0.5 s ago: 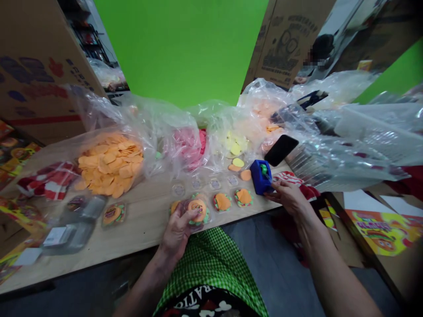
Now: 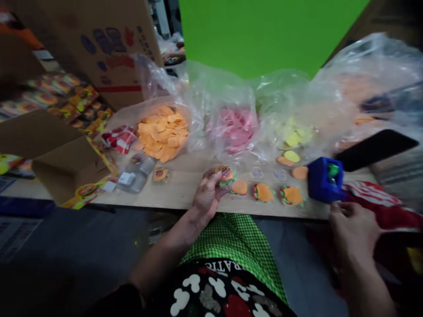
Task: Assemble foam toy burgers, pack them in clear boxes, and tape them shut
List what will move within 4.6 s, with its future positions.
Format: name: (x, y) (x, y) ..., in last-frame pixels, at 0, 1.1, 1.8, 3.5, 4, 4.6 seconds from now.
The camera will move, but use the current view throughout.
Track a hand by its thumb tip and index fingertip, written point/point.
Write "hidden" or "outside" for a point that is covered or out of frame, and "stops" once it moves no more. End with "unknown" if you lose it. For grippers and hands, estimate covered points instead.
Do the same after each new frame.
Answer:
toy burger in clear box: (224, 175) (208, 177) (214, 181) (179, 176) stops
toy burger in clear box: hidden hidden hidden (207, 186) (214, 198) (205, 189)
left hand: (224, 171)/(221, 170) (206, 173)/(203, 170) (207, 180)/(213, 177) (214, 182)/(207, 184) (222, 203)/(216, 186) (212, 187)/(200, 181)

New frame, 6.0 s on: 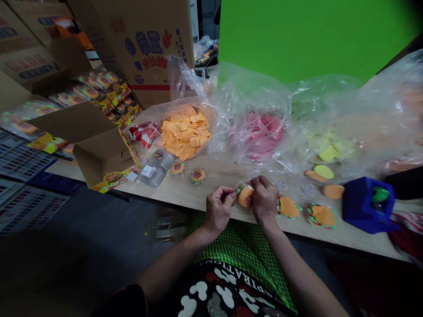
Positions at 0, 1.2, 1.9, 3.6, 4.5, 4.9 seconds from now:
toy burger in clear box: (245, 195) (237, 257) (234, 258) (254, 188) (239, 184) (238, 184)
left hand: (237, 190)/(236, 193) (239, 246)/(238, 244) (239, 245)/(236, 248) (250, 182)/(246, 180) (244, 181)/(235, 176) (241, 181)/(232, 176)
right hand: (255, 179)/(253, 188) (242, 248)/(248, 258) (237, 248)/(247, 259) (377, 227)/(383, 235) (246, 193)/(249, 177) (245, 194)/(247, 178)

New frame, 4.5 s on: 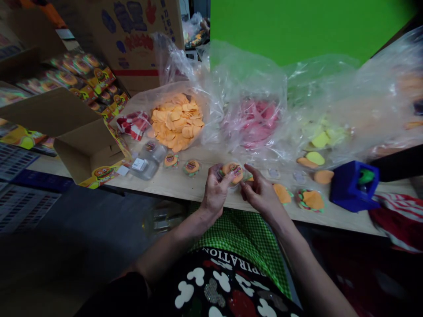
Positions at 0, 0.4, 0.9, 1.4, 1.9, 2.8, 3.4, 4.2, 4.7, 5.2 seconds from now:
toy burger in clear box: (232, 173) (231, 174) (235, 177) (216, 176) (215, 158) stops
toy burger in clear box: (254, 186) (254, 186) (254, 186) (254, 186) (254, 186) (230, 181) (232, 191) (235, 187) (235, 193) (238, 185)
left hand: (237, 171)/(228, 165) (234, 171)/(226, 166) (226, 173)/(233, 169) (218, 173)/(210, 171) (222, 166)/(218, 156) (233, 185)/(225, 179) (242, 198)/(232, 182) (248, 198)/(234, 180) (233, 182)/(233, 186) (228, 185)/(227, 189)
right hand: (239, 183)/(242, 166) (238, 183)/(240, 168) (241, 180)/(245, 159) (242, 182)/(237, 167) (250, 161)/(249, 156) (242, 203)/(230, 184) (242, 182)/(248, 190) (242, 172)/(238, 180) (241, 173)/(241, 183) (246, 170)/(243, 177)

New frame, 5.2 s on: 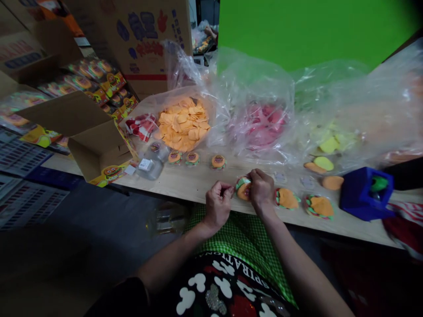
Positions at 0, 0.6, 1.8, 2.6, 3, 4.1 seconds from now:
toy burger in clear box: (243, 188) (246, 189) (256, 188) (261, 193) (262, 183) (252, 177)
left hand: (234, 188)/(233, 192) (238, 184)/(238, 184) (271, 192)/(257, 179) (273, 195)/(261, 184) (264, 178)/(260, 174) (252, 172)/(247, 169)
right hand: (252, 173)/(249, 181) (255, 173)/(252, 182) (381, 206)/(379, 201) (376, 210)/(386, 220) (364, 220)/(360, 227) (259, 184)/(258, 171)

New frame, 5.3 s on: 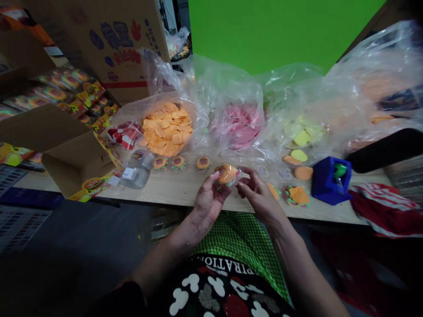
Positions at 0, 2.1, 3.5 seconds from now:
toy burger in clear box: (227, 175) (193, 175) (193, 175)
toy burger in clear box: (272, 191) (224, 180) (215, 182)
right hand: (238, 181)/(239, 173) (230, 191)/(225, 177) (228, 180)/(228, 186)

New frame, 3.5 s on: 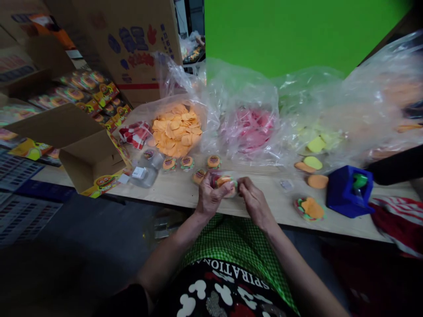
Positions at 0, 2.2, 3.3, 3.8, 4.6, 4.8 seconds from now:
toy burger in clear box: (225, 185) (255, 194) (250, 183) (238, 175) (239, 176) (244, 180)
left hand: (236, 183)/(226, 176) (265, 198)/(253, 185) (254, 182)/(248, 176) (240, 174)/(234, 169) (233, 173)/(234, 171) (235, 176)/(242, 177)
right hand: (238, 183)/(237, 190) (300, 185)/(293, 180) (352, 210)/(351, 211) (247, 192)/(251, 170) (244, 185)/(252, 164) (249, 185)/(260, 162)

